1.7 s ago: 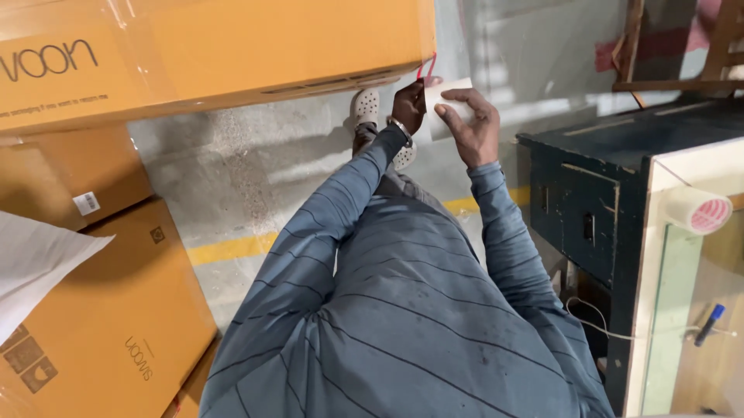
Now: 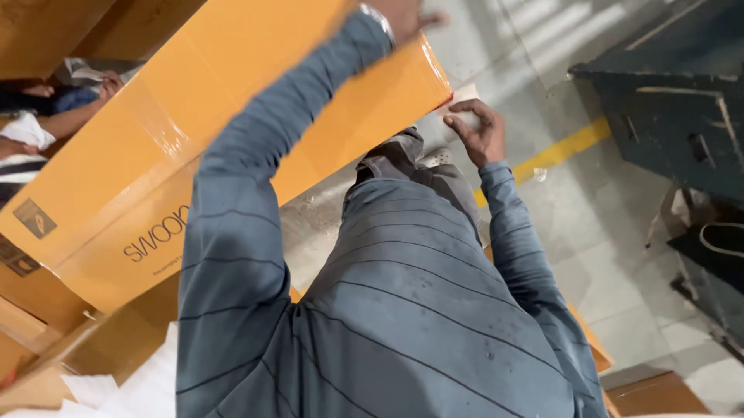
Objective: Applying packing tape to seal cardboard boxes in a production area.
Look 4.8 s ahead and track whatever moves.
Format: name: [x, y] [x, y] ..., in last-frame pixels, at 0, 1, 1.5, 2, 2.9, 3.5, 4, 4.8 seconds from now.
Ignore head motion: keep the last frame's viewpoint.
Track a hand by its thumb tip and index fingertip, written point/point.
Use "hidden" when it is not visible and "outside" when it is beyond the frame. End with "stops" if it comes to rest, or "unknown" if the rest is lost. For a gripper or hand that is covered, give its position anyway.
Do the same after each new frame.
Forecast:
roll of clear packing tape: [464, 107] [449, 119] [447, 120] [436, 97] [448, 109] [443, 102] [438, 87] [490, 229]
right hand: [447, 119]/[453, 112] [439, 113]/[448, 94] [437, 121]/[449, 94] [440, 72]/[450, 57] [454, 83]/[461, 76] [449, 87]/[466, 64] [446, 67]/[449, 55] [498, 219]/[495, 217]

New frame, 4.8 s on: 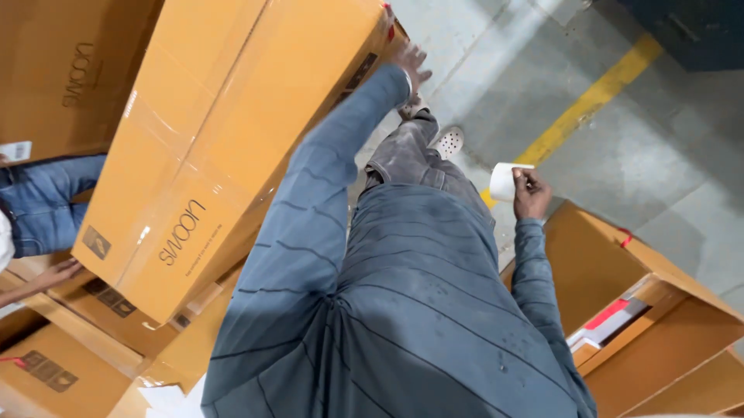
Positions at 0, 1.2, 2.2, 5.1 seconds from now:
roll of clear packing tape: [509, 182] [232, 255] [235, 307] [197, 317]
left hand: [418, 91]/[424, 63] [233, 253]/[220, 234] [164, 312]/[165, 308] [160, 254]/[154, 249]
right hand: [515, 169]/[513, 168] [227, 256]/[218, 241] [230, 305]/[223, 291] [190, 316]/[195, 312]

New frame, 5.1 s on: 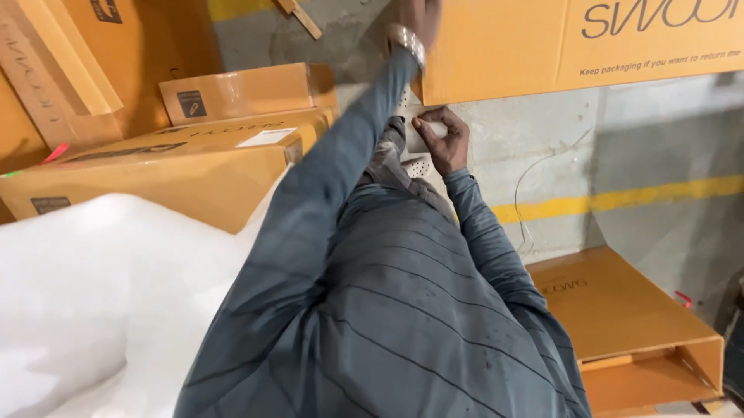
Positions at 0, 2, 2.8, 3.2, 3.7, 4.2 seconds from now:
roll of clear packing tape: [423, 131] [514, 192] outside outside outside outside
left hand: [441, 4]/outside [375, 16]/[373, 2] outside outside unknown
right hand: [416, 123]/[422, 123] [532, 187]/[529, 183] outside outside outside outside

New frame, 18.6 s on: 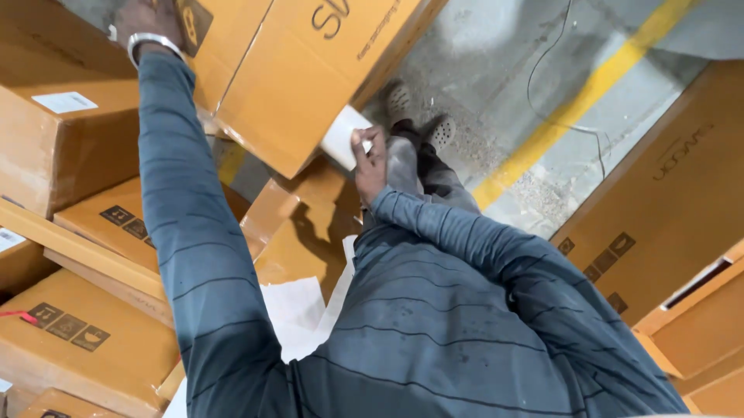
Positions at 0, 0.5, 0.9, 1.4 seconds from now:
roll of clear packing tape: [346, 137] [350, 154] [353, 167] [455, 193]

